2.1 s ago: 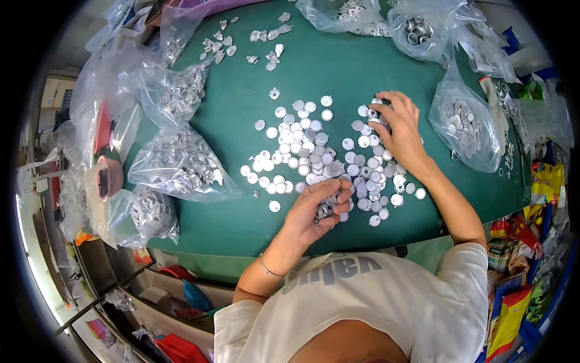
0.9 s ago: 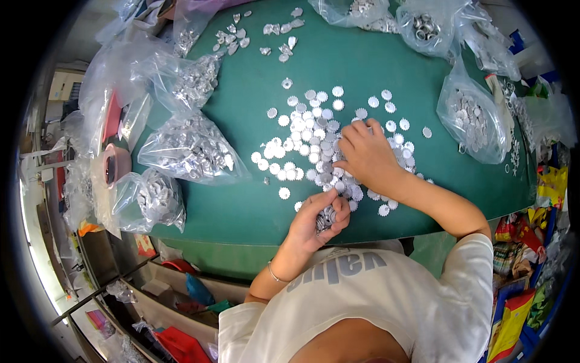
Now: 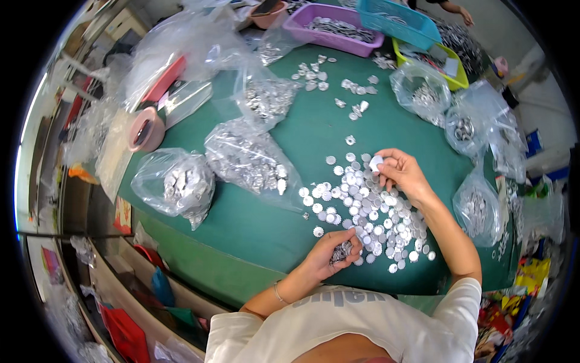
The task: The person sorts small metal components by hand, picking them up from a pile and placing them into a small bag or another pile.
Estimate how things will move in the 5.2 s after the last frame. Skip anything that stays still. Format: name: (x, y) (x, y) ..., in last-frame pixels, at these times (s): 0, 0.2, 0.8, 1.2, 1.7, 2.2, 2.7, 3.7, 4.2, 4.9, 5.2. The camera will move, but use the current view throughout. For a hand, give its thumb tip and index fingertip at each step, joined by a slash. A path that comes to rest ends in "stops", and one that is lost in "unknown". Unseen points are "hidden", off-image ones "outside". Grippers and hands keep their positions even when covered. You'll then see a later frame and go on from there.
handful of small silver metal parts: (341, 252) (333, 251) (324, 250) (319, 258) (334, 222) (399, 96) hidden hidden hidden hidden hidden
flat silver metal plate: (376, 163) (362, 171) (323, 193) hidden hidden hidden hidden hidden hidden hidden hidden
left hand: (350, 230)/(352, 245) (342, 227)/(346, 244) (331, 227)/(336, 244) (323, 234)/(331, 250) (337, 201)/(350, 202) (392, 84)/(404, 83) (413, 66)/(415, 75) (353, 186)/(353, 163) (359, 173)/(361, 157) (360, 170)/(365, 162) (359, 172)/(365, 164)
right hand: (378, 168)/(374, 161) (364, 171)/(359, 165) (325, 194)/(320, 184) (226, 202)/(213, 190) (406, 195)/(402, 191) (418, 208)/(415, 204) (418, 213)/(416, 208) (404, 210)/(412, 184) (368, 119)/(366, 107) (374, 96)/(379, 89) (357, 90)/(362, 87)

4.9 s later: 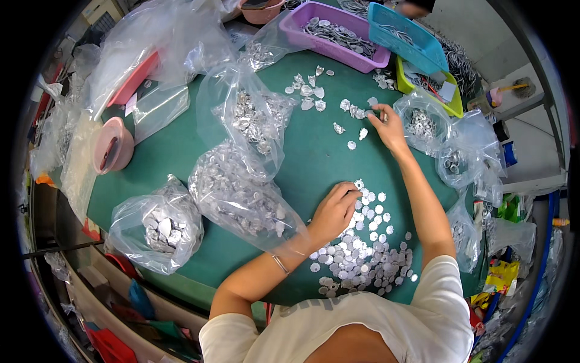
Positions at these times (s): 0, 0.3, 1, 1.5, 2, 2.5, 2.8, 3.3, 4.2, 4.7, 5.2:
handful of small silver metal parts: hidden hidden (362, 148) (331, 203) (328, 203) (329, 201) stops
cluster of irregular silver pieces: (384, 80) (384, 80) (384, 80) (384, 80) (384, 80) (384, 80) (384, 80) (384, 80) (382, 76) (381, 73) (326, 125)
left hand: (353, 201)/(360, 195) (352, 203)/(359, 197) (336, 180)/(346, 170) (332, 180)/(347, 181) (333, 182)/(343, 188) (332, 181)/(343, 189) (334, 180)/(344, 187) (338, 182)/(346, 188) (333, 180)/(346, 179) stops
right hand: (368, 117)/(373, 108) (352, 109)/(357, 105) (356, 155)/(351, 149) (338, 135)/(337, 128) (346, 91)/(347, 82) (327, 75)/(325, 73) (325, 70)/(322, 67) (303, 72)/(302, 63) (378, 79)/(384, 74) (381, 70)/(383, 62) (346, 113)/(341, 109)

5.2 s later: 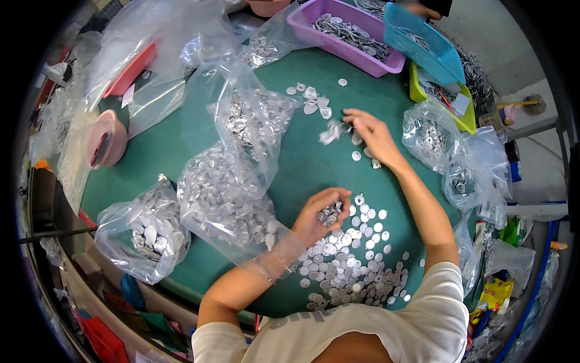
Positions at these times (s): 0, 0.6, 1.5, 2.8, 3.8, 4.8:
cluster of irregular silver pieces: (332, 132) (313, 151) stops
silver metal ring: hidden (332, 142) (353, 135) hidden (399, 87) (399, 87)
right hand: (356, 120)/(350, 115) (345, 128)/(337, 111) (364, 130)/(353, 136) (397, 88)/(401, 89) (389, 160)/(387, 152) (317, 155)/(321, 138)

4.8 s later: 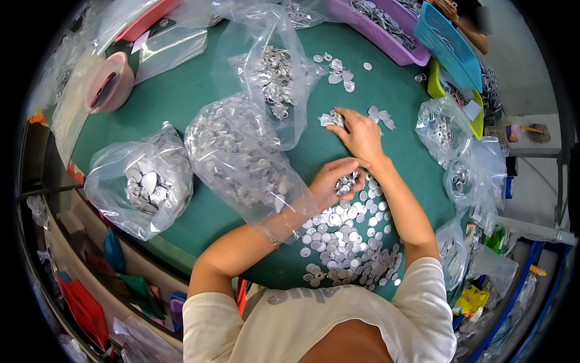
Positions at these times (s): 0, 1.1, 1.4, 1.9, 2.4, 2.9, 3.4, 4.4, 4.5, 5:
small silver disc: (367, 66) (367, 66) (367, 66) (367, 66) (367, 66) (366, 65) (373, 75) (386, 94) (389, 129) hidden
right hand: (332, 125)/(338, 109) (353, 53)/(353, 52) (328, 61)/(331, 56) (341, 81)/(333, 70) (432, 124)/(434, 118) (366, 79)/(362, 67) (335, 64)/(330, 55) (390, 97)/(386, 100) (394, 130)/(389, 134) (391, 238)/(391, 234)

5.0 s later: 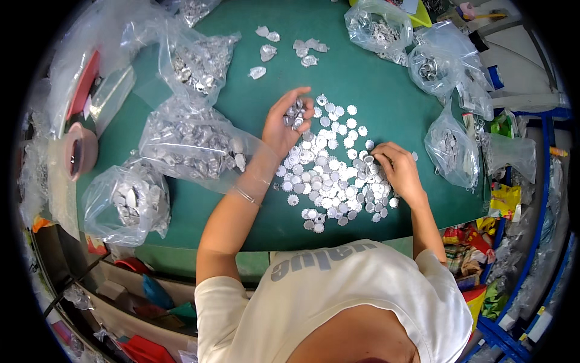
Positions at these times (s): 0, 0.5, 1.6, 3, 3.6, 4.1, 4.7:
handful of small silver metal parts: (295, 113) (318, 137) (345, 212) (333, 182) (314, 140) stops
left hand: (292, 93)/(308, 90) (304, 109)/(329, 111) (344, 189)/(353, 198) (329, 159)/(338, 161) (303, 118)/(314, 118) stops
right hand: (379, 153)/(377, 150) (383, 139)/(374, 135) (338, 139)/(340, 135) (316, 53)/(318, 36) (346, 23)/(335, 31) (337, 30)/(342, 31) (343, 38)/(337, 39)

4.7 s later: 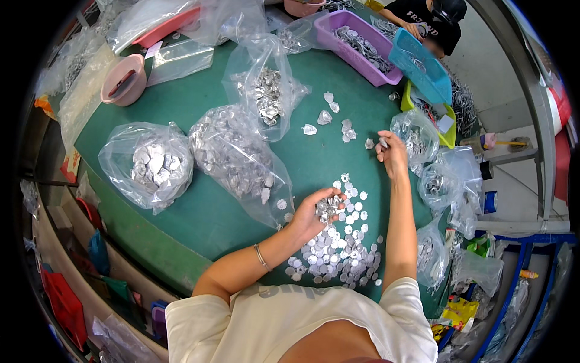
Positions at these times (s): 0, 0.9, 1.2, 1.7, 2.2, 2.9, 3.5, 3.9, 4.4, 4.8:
bunch of leaf-shaped silver pieces: (348, 131) (348, 131) (354, 126) (352, 124) (352, 123) (356, 124) (354, 137) (357, 196) (362, 203) (357, 207)
left hand: (329, 189)/(337, 193) (332, 189)/(341, 193) (332, 190)/(340, 193) (333, 190)/(341, 193) (334, 190)/(341, 193) (334, 190)/(342, 193) (334, 190)/(342, 194) (330, 185)/(341, 185) (336, 189)/(347, 189) (345, 203)/(356, 203)
right hand: (383, 135)/(379, 134) (369, 126)/(364, 127) (360, 128)/(363, 129) (350, 127)/(355, 118) (348, 123)/(357, 120) (355, 122)/(358, 124) (352, 121)/(342, 117) (353, 177)/(339, 180) (352, 184)/(339, 185) (349, 182)/(344, 193)

